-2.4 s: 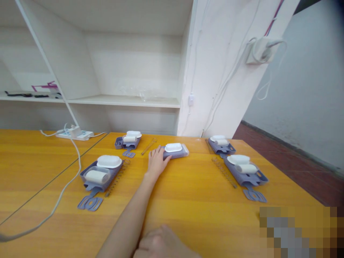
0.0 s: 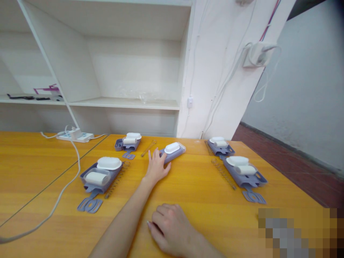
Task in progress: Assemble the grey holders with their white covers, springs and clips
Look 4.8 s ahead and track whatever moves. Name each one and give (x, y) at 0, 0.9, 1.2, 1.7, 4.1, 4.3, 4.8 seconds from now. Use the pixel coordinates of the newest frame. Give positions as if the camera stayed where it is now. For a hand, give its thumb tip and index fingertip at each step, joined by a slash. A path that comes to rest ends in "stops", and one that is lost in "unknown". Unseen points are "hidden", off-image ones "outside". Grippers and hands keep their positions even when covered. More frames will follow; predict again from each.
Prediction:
left hand: (169, 164)/(167, 157) (178, 161)/(177, 152) (179, 160)/(176, 151) (177, 160)/(176, 151) (170, 162)/(164, 166) stops

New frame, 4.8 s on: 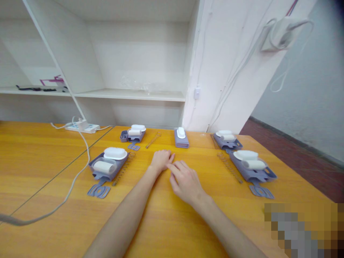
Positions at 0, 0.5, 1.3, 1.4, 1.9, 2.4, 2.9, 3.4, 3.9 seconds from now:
grey holder body: (249, 173) (249, 173) (249, 173) (249, 173) (249, 173) (249, 173) (249, 173) (249, 173) (245, 167)
white oval cover: (246, 155) (246, 155) (246, 155) (246, 155) (246, 155) (241, 153) (208, 150) (201, 157) (204, 156)
right hand: (175, 173)/(168, 163) (183, 173)/(180, 165) (201, 156)/(198, 151) (213, 147)/(214, 143) (230, 152)/(243, 147) (235, 151)/(244, 151) (206, 151)/(209, 146) (197, 158)/(201, 152) (233, 153)/(241, 153)

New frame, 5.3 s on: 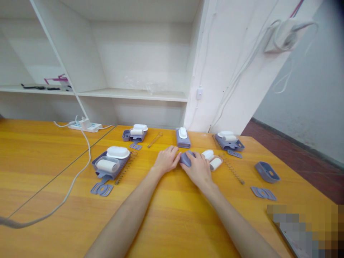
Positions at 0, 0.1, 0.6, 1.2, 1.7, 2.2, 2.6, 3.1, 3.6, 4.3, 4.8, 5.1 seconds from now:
grey holder body: (187, 159) (186, 160) (182, 161) (181, 161) (180, 161) (182, 160) (183, 156) (176, 156) (174, 152) (173, 153) stops
white roller: (216, 163) (216, 163) (216, 163) (216, 163) (216, 163) (209, 164) (203, 165) (197, 165) (205, 162) (211, 163) (215, 159) (197, 160)
clear plastic cap: (217, 165) (217, 165) (217, 165) (217, 165) (217, 165) hidden hidden hidden (207, 163) (213, 165) (215, 166) (217, 167)
left hand: (181, 154)/(179, 152) (183, 158)/(180, 156) (174, 147)/(173, 149) (176, 149)/(174, 151) (173, 148)/(171, 153) (185, 161)/(181, 158) (193, 167)/(188, 161) (182, 164)/(181, 164) (170, 160)/(177, 155) (176, 157)/(173, 149) (182, 161)/(173, 154) (183, 162)/(172, 152)
right hand: (184, 162)/(186, 154) (184, 163)/(185, 154) (175, 170)/(178, 156) (192, 157)/(187, 154) (190, 158)/(188, 163) (206, 157)/(212, 151) (209, 160)/(212, 155) (191, 164)/(194, 160) (208, 156)/(203, 154) (208, 162)/(208, 156) (213, 155)/(215, 147) (195, 155)/(195, 150)

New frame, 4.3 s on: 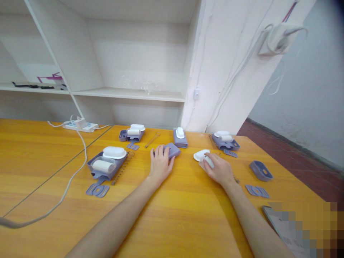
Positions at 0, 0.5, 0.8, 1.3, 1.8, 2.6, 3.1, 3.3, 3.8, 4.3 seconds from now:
grey holder body: (169, 153) (171, 155) (171, 155) (174, 156) (178, 159) stops
white roller: (208, 163) (211, 158) (193, 160) (191, 157) (189, 158) (189, 158) (188, 158) stops
left hand: (173, 157)/(171, 149) (179, 160)/(171, 154) (180, 162)/(169, 152) (181, 164)/(173, 151) (183, 168)/(177, 154) (183, 169)/(177, 154) (182, 168)/(177, 153) (182, 167)/(176, 153) (181, 167)/(177, 153) (179, 164)/(176, 153)
right hand: (205, 161)/(205, 155) (209, 154)/(212, 146) (192, 155)/(192, 150) (191, 154)/(196, 147) (189, 155)/(190, 149) (188, 155)/(189, 148) (188, 156)/(187, 149) (182, 161)/(185, 149) (179, 165)/(183, 153) (180, 163)/(186, 149)

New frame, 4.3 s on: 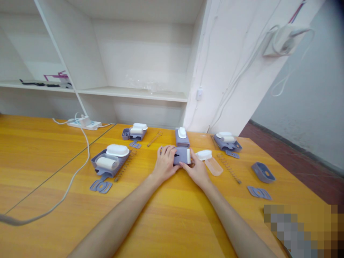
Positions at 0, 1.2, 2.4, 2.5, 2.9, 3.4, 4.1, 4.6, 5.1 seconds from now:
clear plastic cap: (214, 166) hidden (195, 157) (195, 158) (195, 159) (194, 158) (190, 158) (190, 159) (192, 161)
left hand: (180, 163)/(178, 152) (183, 162)/(174, 149) (186, 169)/(179, 153) (186, 170)/(180, 153) (186, 170)/(180, 154) (186, 170)/(180, 154) (185, 169)/(178, 153) (185, 170)/(177, 154) (187, 172)/(180, 155)
right hand: (182, 163)/(188, 148) (203, 160)/(207, 153) (194, 154)/(198, 154) (195, 155)/(197, 156) (197, 154)/(198, 156) (199, 154)/(200, 156) (191, 159)/(189, 154) (191, 160)/(189, 155) (201, 162)/(199, 151)

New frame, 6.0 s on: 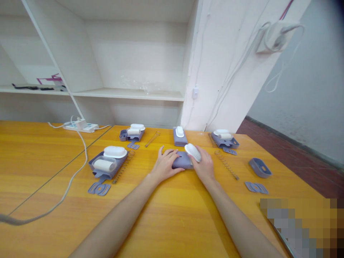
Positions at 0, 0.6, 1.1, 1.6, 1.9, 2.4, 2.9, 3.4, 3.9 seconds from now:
white oval cover: (192, 152) (180, 155) (176, 154) (176, 155) (176, 155) (178, 155) (179, 154) stops
left hand: (184, 170)/(181, 156) (176, 159)/(177, 152) (171, 157)/(171, 149) (171, 158)/(171, 149) (172, 158)/(172, 149) (174, 157)/(174, 149) (182, 162)/(172, 148) (180, 164)/(172, 153) (180, 164)/(173, 153)
right hand: (191, 155)/(195, 146) (186, 159)/(186, 146) (182, 160)/(183, 150) (182, 160)/(181, 153) (181, 161)/(182, 152) (183, 159)/(184, 153) (183, 158)/(185, 152) (180, 162)/(185, 151) (181, 160)/(185, 151)

